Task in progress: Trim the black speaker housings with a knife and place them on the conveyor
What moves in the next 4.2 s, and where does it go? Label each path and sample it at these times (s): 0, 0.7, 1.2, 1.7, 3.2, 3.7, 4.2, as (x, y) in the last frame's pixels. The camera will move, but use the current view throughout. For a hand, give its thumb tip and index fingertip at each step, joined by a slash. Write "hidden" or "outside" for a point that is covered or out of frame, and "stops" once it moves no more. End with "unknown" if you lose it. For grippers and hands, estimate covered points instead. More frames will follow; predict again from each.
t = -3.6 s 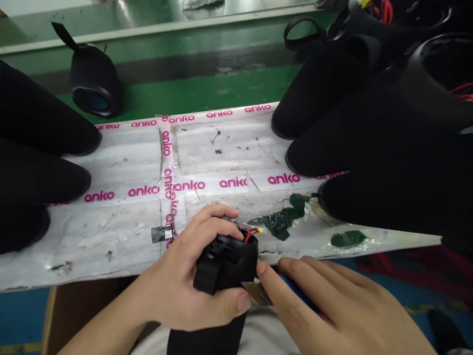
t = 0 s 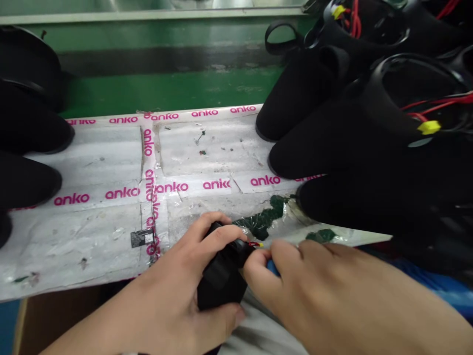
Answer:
black speaker housing: (220, 286) (196, 302) (207, 291) (169, 289) (168, 259) (172, 265) (162, 267)
blue utility knife: (272, 267) (266, 267) (260, 256) (216, 276) hidden (218, 244) hidden
left hand: (231, 303)/(259, 245) (232, 314)/(229, 224) (219, 294)/(235, 226) (156, 269)/(174, 225) (177, 267)/(162, 217) (180, 263)/(173, 219) (157, 255)/(156, 211)
right hand: (278, 267)/(265, 270) (275, 264)/(250, 255) (284, 273)/(258, 266) (210, 283)/(196, 274) unknown

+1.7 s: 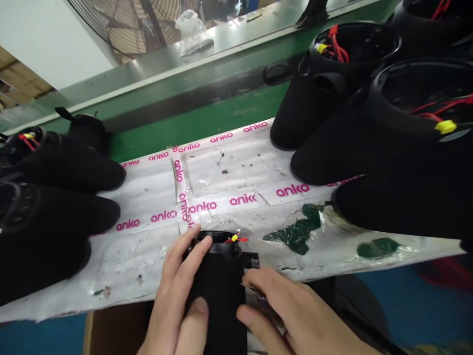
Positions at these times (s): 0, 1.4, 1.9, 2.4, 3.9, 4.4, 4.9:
black speaker housing: (217, 301) (210, 273) (216, 278) (207, 280) (197, 290) (206, 294) (216, 298)
blue utility knife: (259, 292) hidden (255, 258) hidden hidden hidden (278, 284)
left hand: (202, 282)/(213, 240) (219, 282)/(201, 234) (222, 277)/(210, 235) (202, 269)/(195, 229) (177, 259)/(172, 233) unknown

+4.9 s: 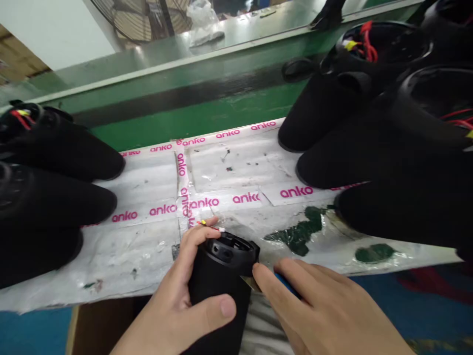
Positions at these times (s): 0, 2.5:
black speaker housing: (220, 296) (229, 287)
blue utility knife: (282, 284) (288, 276)
left hand: (236, 297)/(216, 237) (240, 284)/(222, 241)
right hand: (286, 287)/(255, 273) (277, 274)/(260, 262)

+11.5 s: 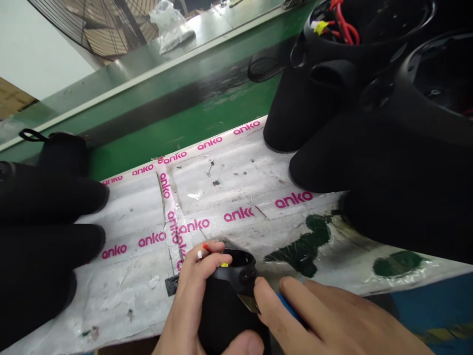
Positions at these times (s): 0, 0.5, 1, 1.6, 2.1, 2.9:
black speaker housing: (229, 311) (227, 309) (226, 310) (231, 341) (215, 331) (238, 333)
blue utility knife: hidden hidden (277, 289) (261, 275) (269, 290) (286, 323)
left hand: (247, 302)/(228, 258) (246, 318)/(221, 262) (239, 325)/(217, 259) (237, 313)/(219, 256) (196, 313)/(177, 246) (233, 316)/(237, 251)

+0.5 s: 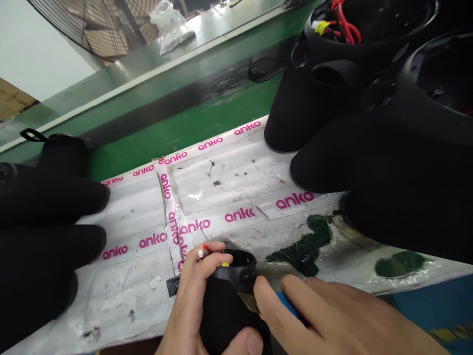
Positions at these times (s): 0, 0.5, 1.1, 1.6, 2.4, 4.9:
black speaker housing: (229, 311) (228, 311) (233, 342) (217, 332) (240, 335) (244, 330)
blue utility knife: hidden (279, 290) (262, 276) (270, 291) (289, 325) (299, 299)
left hand: (248, 319)/(222, 263) (241, 326)/(218, 260) (239, 315)/(220, 257) (198, 314)/(179, 247) (235, 317)/(238, 252) (255, 307)/(239, 261)

